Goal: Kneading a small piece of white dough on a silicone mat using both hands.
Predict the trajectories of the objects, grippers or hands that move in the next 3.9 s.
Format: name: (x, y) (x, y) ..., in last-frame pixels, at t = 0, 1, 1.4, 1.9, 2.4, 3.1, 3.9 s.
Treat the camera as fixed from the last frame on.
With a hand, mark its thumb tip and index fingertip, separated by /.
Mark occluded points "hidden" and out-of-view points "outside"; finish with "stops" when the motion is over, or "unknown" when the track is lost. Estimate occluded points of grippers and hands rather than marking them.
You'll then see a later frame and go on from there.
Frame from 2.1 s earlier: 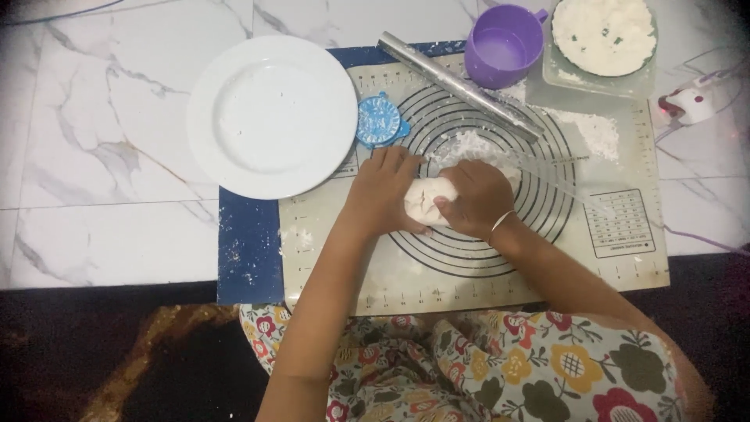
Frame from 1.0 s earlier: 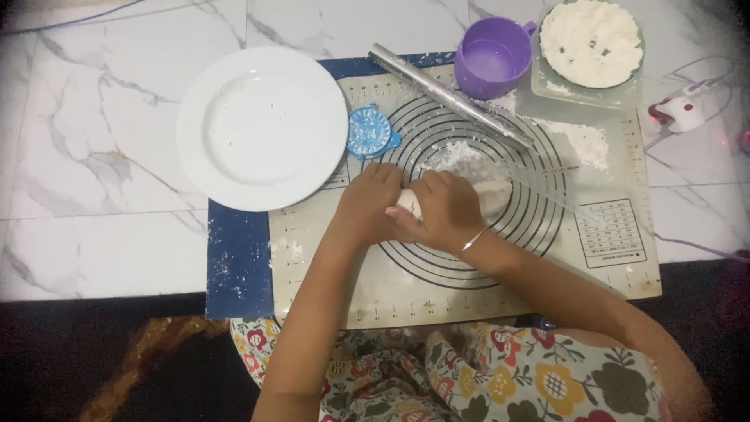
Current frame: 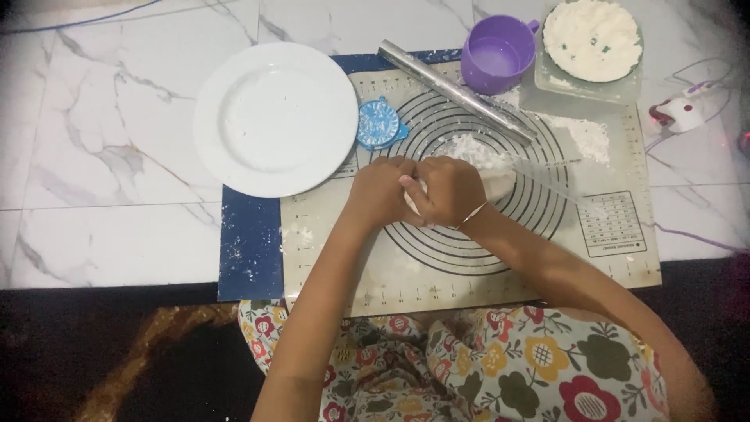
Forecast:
white dough: (448, 190) (436, 191) (434, 194) (435, 194) (436, 194) (434, 190) (434, 200)
left hand: (421, 216)/(416, 177) (426, 173)/(421, 169) (430, 173)/(421, 175) (427, 168)/(418, 179) (427, 165)/(418, 183) (428, 164)/(418, 181) (418, 174)/(412, 180)
right hand: (405, 181)/(424, 183) (431, 163)/(440, 173) (437, 158)/(443, 184) (434, 153)/(445, 183) (436, 154)/(444, 183) (436, 153)/(440, 181) (426, 178)/(433, 191)

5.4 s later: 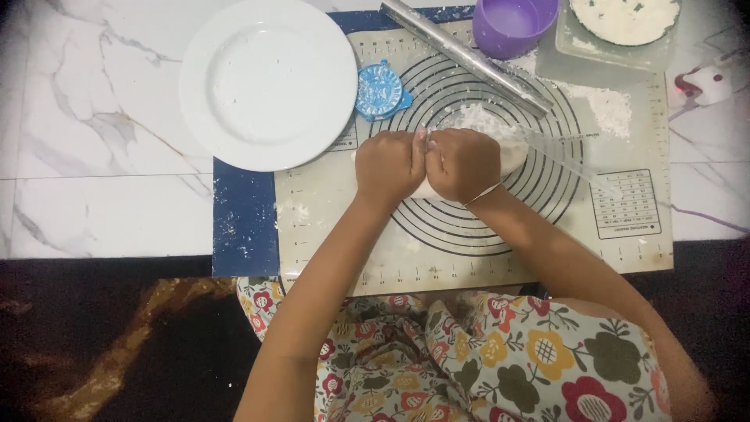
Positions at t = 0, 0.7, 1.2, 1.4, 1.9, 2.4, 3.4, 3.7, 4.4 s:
left hand: (420, 130)/(412, 162) (416, 134)/(417, 141) (399, 127)/(399, 144) (403, 127)/(401, 151) (396, 123)/(398, 150) (397, 123)/(398, 143) (334, 110)/(368, 108) (331, 107)/(366, 107) (334, 110)/(369, 113)
right hand: (434, 141)/(442, 159) (434, 140)/(437, 146) (438, 140)/(441, 140) (437, 140)/(441, 141) (437, 141)/(440, 141) (450, 143)/(443, 140) (379, 183)/(415, 152) (379, 181)/(417, 155) (394, 200)/(417, 138)

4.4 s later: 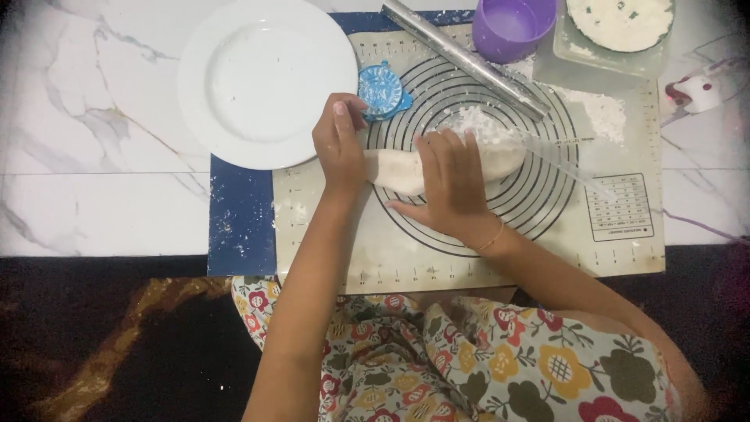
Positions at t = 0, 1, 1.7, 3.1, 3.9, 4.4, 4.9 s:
white dough: (436, 166) (440, 157) (442, 174) (438, 134) (442, 135) (446, 138) (435, 130)
left hand: (331, 107)/(366, 111) (344, 99)/(378, 114) (334, 98)/(370, 113) (449, 152)/(419, 124) (417, 99)/(430, 105) (395, 111)/(414, 102) (345, 115)/(373, 100)
right hand: (390, 199)/(413, 137) (383, 177)/(416, 148) (392, 199)/(416, 161) (461, 109)/(467, 107) (422, 208)/(404, 189) (452, 206)/(446, 181) (424, 202)/(427, 165)

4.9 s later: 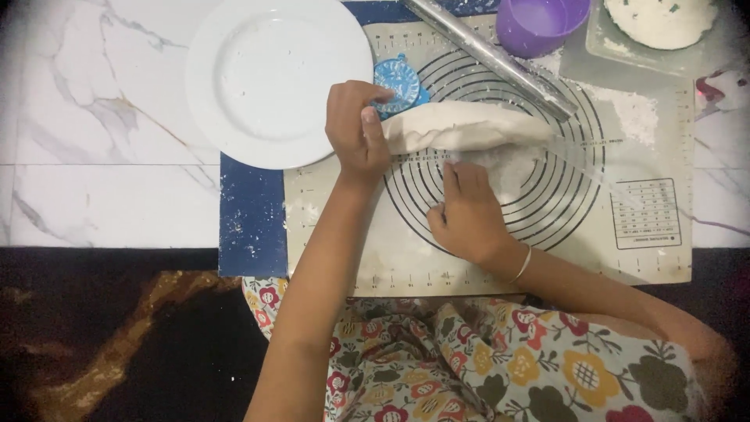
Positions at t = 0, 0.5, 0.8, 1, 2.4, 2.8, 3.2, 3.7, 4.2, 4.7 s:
right hand: (440, 200)/(444, 162) (403, 198)/(394, 163) (382, 207)/(373, 180) (393, 225)/(375, 197) (488, 211)/(468, 200) (448, 208)/(424, 195) (404, 218)/(383, 200) (486, 219)/(476, 226) (474, 159)/(468, 145) (472, 147)/(472, 143)

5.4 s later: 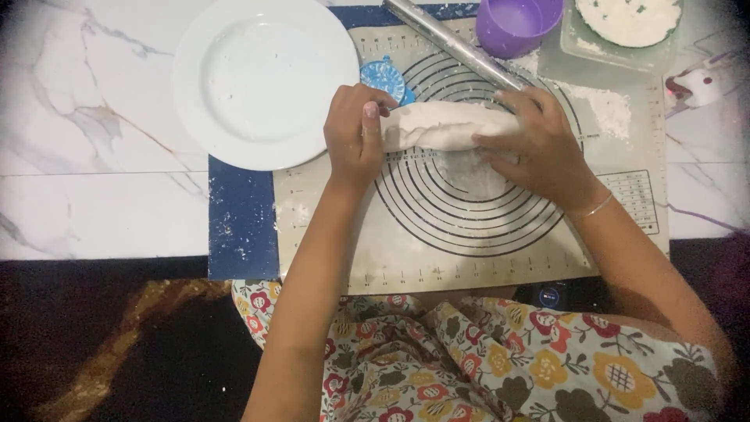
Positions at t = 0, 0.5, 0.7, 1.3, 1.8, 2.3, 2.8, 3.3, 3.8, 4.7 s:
white dough: (448, 125) (446, 124) (445, 122) (439, 122) (443, 119) (433, 133) (441, 151) (437, 146) (440, 153) (436, 123)
left hand: (364, 103)/(397, 104) (365, 96)/(395, 103) (365, 97)/(395, 102) (370, 97)/(398, 105) (372, 95)/(400, 104) (408, 115)/(406, 108) (467, 183)/(461, 127) (458, 171)/(462, 126) (457, 179)/(457, 128) (443, 151)/(436, 101)
right hand: (487, 149)/(478, 137) (481, 136)/(480, 135) (477, 139)/(487, 139) (411, 142)/(456, 103) (410, 137)/(451, 105) (406, 152)/(450, 119) (478, 180)/(482, 136) (483, 165)/(485, 135) (485, 178)/(487, 143) (432, 206)/(446, 136)

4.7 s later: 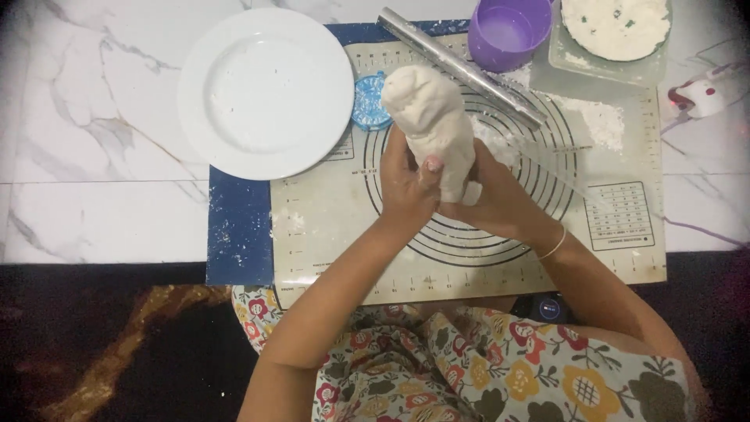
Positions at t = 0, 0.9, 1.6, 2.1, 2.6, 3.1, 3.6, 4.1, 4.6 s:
white dough: (434, 129) (426, 190) (431, 167) (430, 161) (428, 158) (430, 158) (432, 160) (432, 157) (450, 155)
left hand: (438, 157)/(433, 108) (407, 205)/(373, 162) (448, 161)/(413, 144) (423, 142)/(407, 142) (420, 140)/(408, 145) (421, 139)/(409, 145) (430, 146)/(414, 142) (433, 144)/(415, 141) (381, 128)/(385, 90)
right hand: (430, 210)/(445, 142) (448, 223)/(452, 152) (418, 178)/(432, 143) (421, 157)/(438, 141) (415, 147)/(441, 147) (414, 149)/(441, 149) (423, 154)/(444, 156) (435, 175)/(436, 133) (405, 151)/(424, 138)

